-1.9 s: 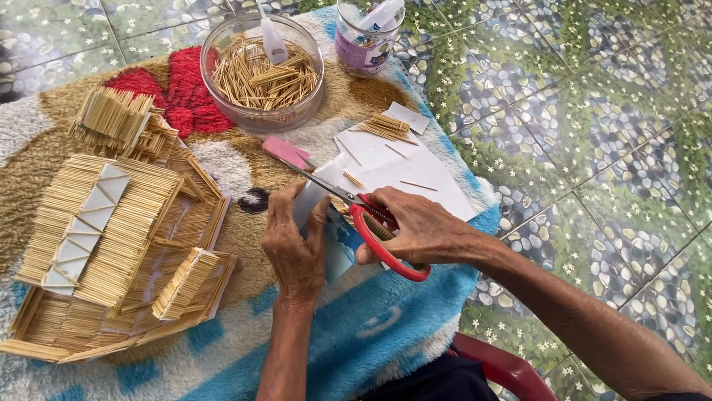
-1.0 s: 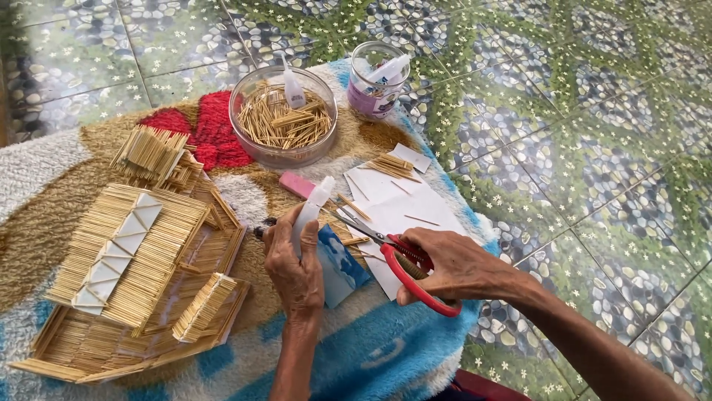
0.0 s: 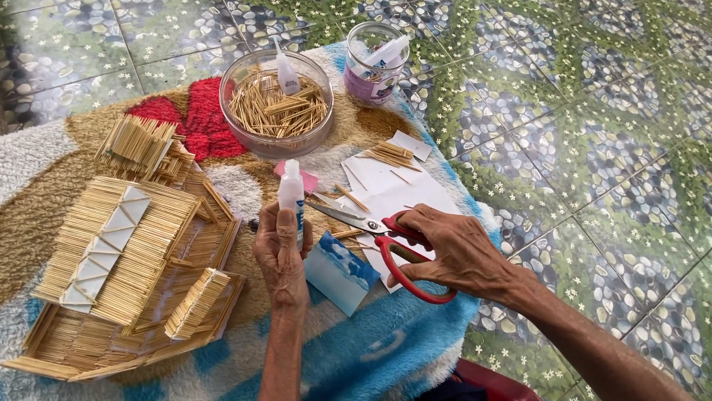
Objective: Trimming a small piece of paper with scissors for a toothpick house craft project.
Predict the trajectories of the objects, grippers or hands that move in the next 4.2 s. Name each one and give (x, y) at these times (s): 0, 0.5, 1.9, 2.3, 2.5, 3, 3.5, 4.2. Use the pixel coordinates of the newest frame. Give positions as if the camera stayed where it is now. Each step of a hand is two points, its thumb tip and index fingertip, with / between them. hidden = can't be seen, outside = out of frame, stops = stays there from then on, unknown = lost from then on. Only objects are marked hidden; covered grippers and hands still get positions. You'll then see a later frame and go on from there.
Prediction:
red-handled scissors: (383, 233) (388, 238) (393, 235) (375, 230) (364, 226) (367, 228) (370, 230) (364, 232)
small white glue bottle: (291, 200) (298, 205) (299, 199) (309, 207) (313, 209) (317, 207) (328, 214) (323, 210)
left hand: (280, 212)/(297, 208) (288, 211)/(303, 209) (303, 208)/(298, 198) (325, 211)/(304, 198) (329, 216)/(309, 206) (323, 212)/(312, 201) (327, 218)/(332, 205) (315, 217)/(324, 211)
right hand: (385, 278)/(397, 236) (393, 272)/(402, 244) (388, 279)/(405, 244) (371, 285)/(389, 241) (364, 287)/(373, 230) (360, 253)/(378, 240) (362, 282)/(375, 231) (358, 256)/(374, 240)

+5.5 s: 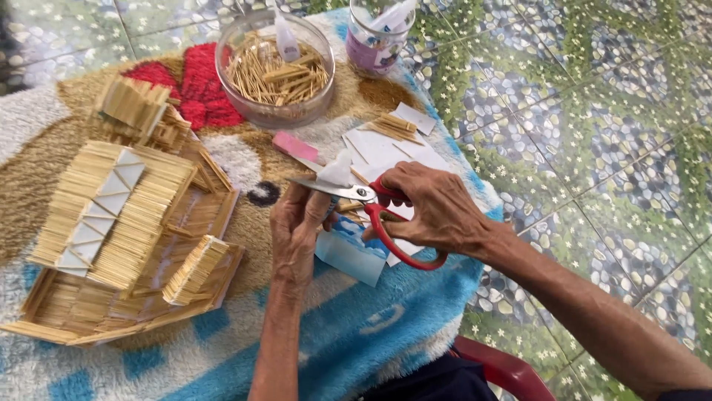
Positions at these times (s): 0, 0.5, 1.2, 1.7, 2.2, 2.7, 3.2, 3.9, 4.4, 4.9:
small white glue bottle: (330, 185) (321, 179) (310, 176) (306, 175) (329, 186) (322, 185) (318, 187) (319, 188) (322, 184) (322, 182)
left hand: (322, 192)/(331, 183) (304, 190)/(320, 179) (323, 187)/(304, 166) (311, 184)/(305, 173) (336, 195)/(328, 189) (324, 191)/(331, 192) (316, 184)/(326, 185) (338, 195)/(322, 183) (323, 188)/(328, 184) (323, 188)/(330, 197)
right hand: (367, 222)/(379, 200) (371, 232)/(386, 183) (380, 239)/(392, 216) (387, 231)/(399, 230) (363, 248)/(376, 199) (367, 226)/(379, 214) (370, 274)/(377, 205) (368, 272)/(380, 205) (377, 278)/(381, 207) (381, 236)/(386, 212)

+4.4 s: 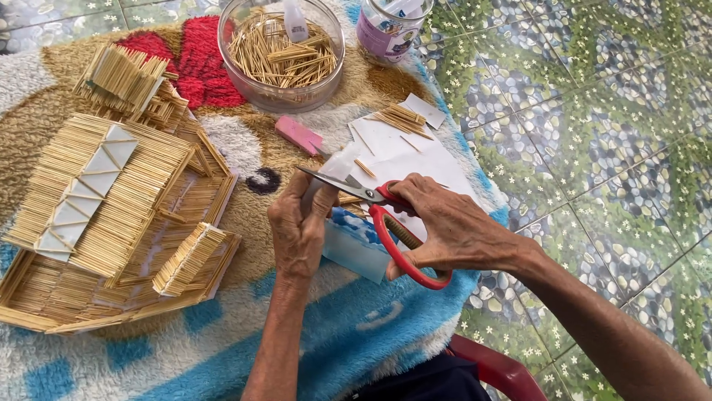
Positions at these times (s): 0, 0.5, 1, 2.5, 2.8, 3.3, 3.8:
left hand: (331, 182)/(335, 178) (331, 182)/(337, 191) (336, 186)/(342, 181) (346, 188)/(343, 204) (344, 190)/(343, 204) stops
right hand: (384, 281)/(389, 206) (389, 236)/(392, 211) (378, 225)/(379, 202) (374, 239)/(393, 224) (374, 239)/(398, 229) (373, 234)/(394, 227) (365, 242)/(382, 216)

